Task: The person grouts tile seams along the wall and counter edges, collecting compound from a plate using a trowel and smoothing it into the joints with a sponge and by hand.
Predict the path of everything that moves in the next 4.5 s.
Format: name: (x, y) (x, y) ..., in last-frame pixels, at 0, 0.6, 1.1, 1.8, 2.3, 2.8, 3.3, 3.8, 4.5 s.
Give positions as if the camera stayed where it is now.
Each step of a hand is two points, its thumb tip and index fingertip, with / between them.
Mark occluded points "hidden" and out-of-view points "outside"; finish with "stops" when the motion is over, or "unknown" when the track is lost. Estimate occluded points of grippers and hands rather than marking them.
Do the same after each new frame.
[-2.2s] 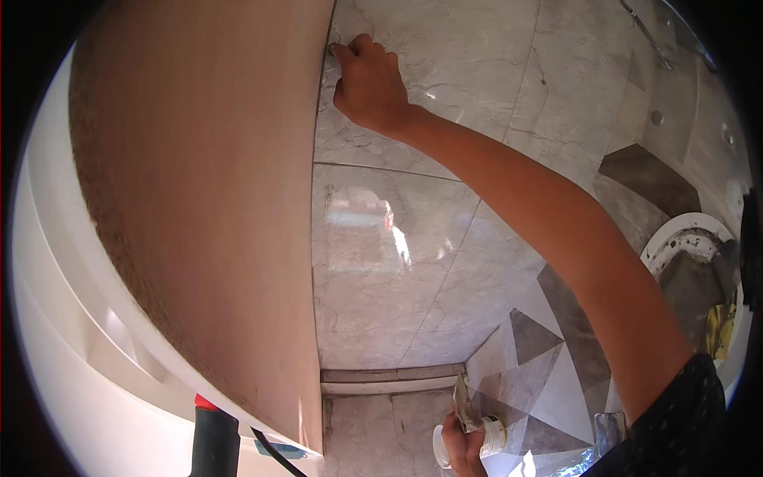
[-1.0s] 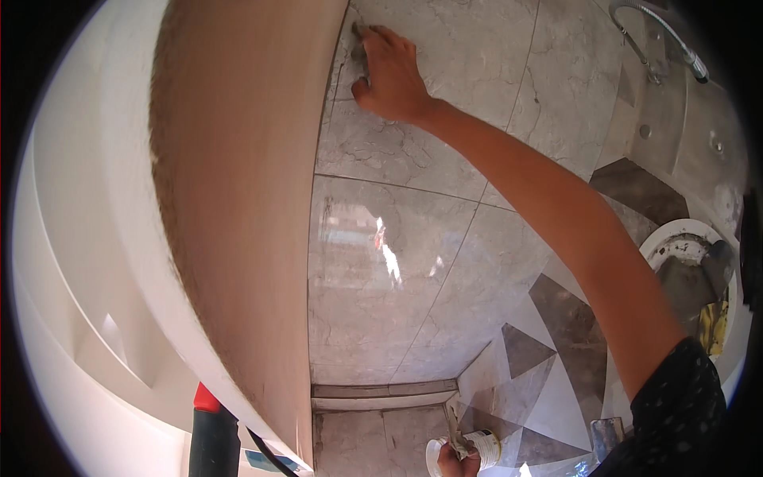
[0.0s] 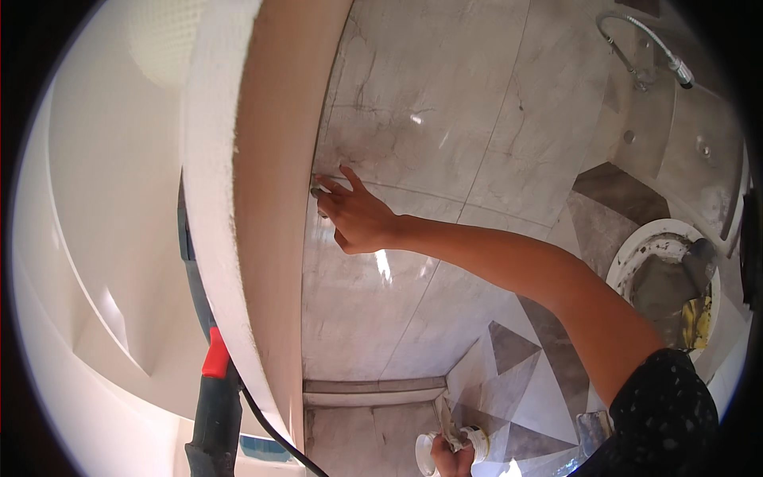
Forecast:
grout-covered metal trowel: (447, 420) (444, 417) (466, 412) (588, 378) (683, 319) (645, 389) (690, 385) hidden (695, 428)
left hand: (440, 437)/(448, 432) (449, 432)/(452, 437) (462, 425)/(466, 420) (655, 260)/(669, 242) (669, 312)/(677, 300) (641, 405)/(637, 392) (699, 396)/(690, 378) unknown
right hand: (346, 222)/(328, 194) (361, 82)/(352, 50) (412, 160)/(381, 120) (718, 294)/(726, 239) unknown

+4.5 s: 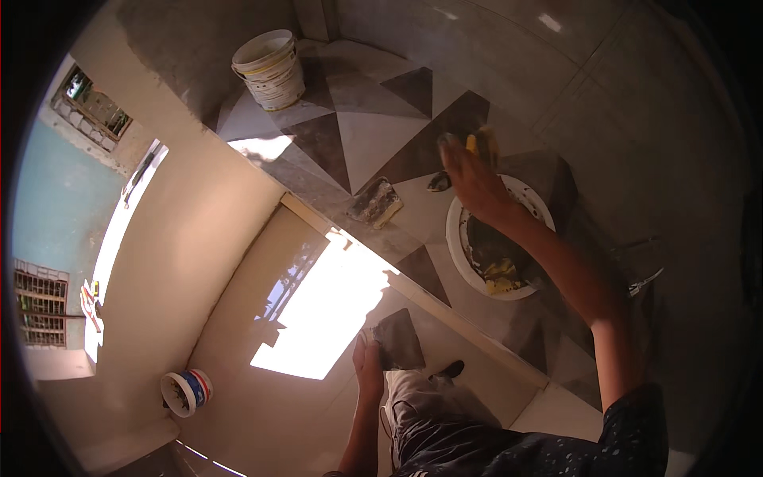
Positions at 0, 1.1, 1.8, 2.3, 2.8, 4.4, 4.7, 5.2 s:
grout-covered metal trowel: (398, 341) (431, 252) (440, 246) (446, 245) (482, 248) (649, 264) (659, 207) (669, 192)
yellow-handled paintbrush: (480, 147) (411, 146) stops
grout-stained yellow sponge: (502, 274) (494, 270) (496, 234) (491, 241) (536, 261) (683, 326) (727, 253) hidden
left hand: (372, 344)/(378, 333) (426, 265)/(423, 256) (446, 267)/(433, 250) (444, 262)/(434, 248) (473, 261)/(473, 246) (648, 258)/(651, 258) (661, 202)/(664, 204) (668, 190)/(672, 195)
right hand: (455, 178)/(441, 148) (489, 290)/(518, 278) (504, 250)/(503, 235) (501, 263)/(493, 251) (537, 280)/(531, 266) (667, 323)/(677, 317) (716, 255)/(725, 255) unknown

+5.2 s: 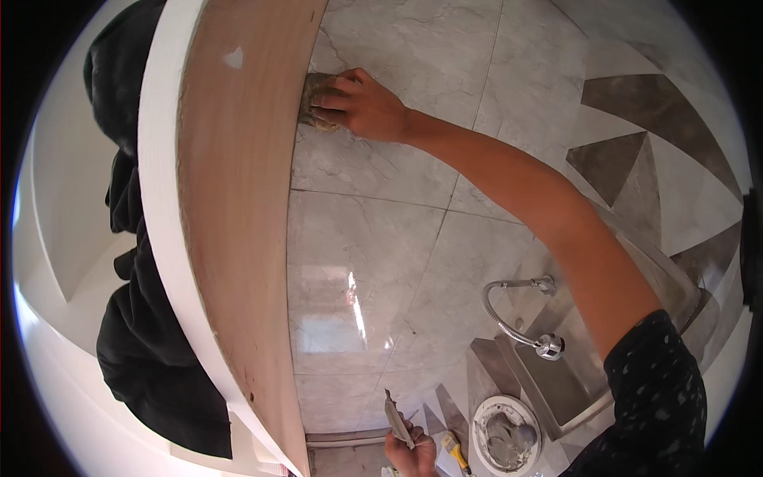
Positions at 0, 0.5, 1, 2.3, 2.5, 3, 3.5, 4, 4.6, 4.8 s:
grout-covered metal trowel: (397, 420) (402, 419) (407, 401) (418, 411) (418, 397) (483, 315) (477, 257) (457, 306) (458, 314) (465, 318)
grout-stained yellow sponge: (320, 101) (324, 85) (327, 58) (321, 107) (322, 217) (558, 273) (516, 114) outside outside outside
left hand: (394, 430)/(396, 419) (400, 427)/(405, 416) (405, 414)/(412, 398) (417, 422)/(421, 408) (415, 410)/(418, 391) (461, 329)/(472, 310) (458, 273)/(462, 247) (440, 323)/(443, 309) (449, 333)/(453, 319) (451, 337)/(456, 325)
right hand: (341, 114)/(320, 113) (344, 100)/(339, 102) (361, 73)/(353, 74) (318, 129)/(317, 122) (340, 230)/(329, 229) (590, 268)/(562, 275) (542, 96)/(522, 98) (366, 12)/(358, 11) outside outside

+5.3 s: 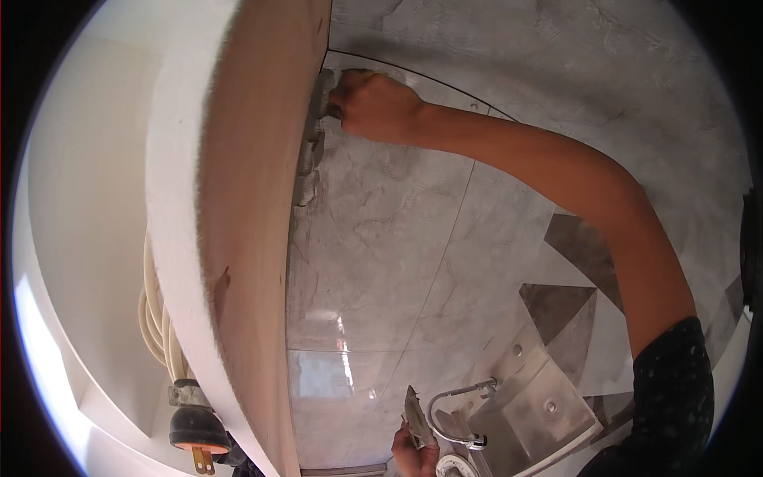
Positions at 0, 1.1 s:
grout-stained yellow sponge: (336, 93) (416, 406)
left hand: (407, 428)/(412, 422) (420, 416)/(422, 403)
right hand: (370, 109)/(362, 101) (436, 398)/(412, 405)

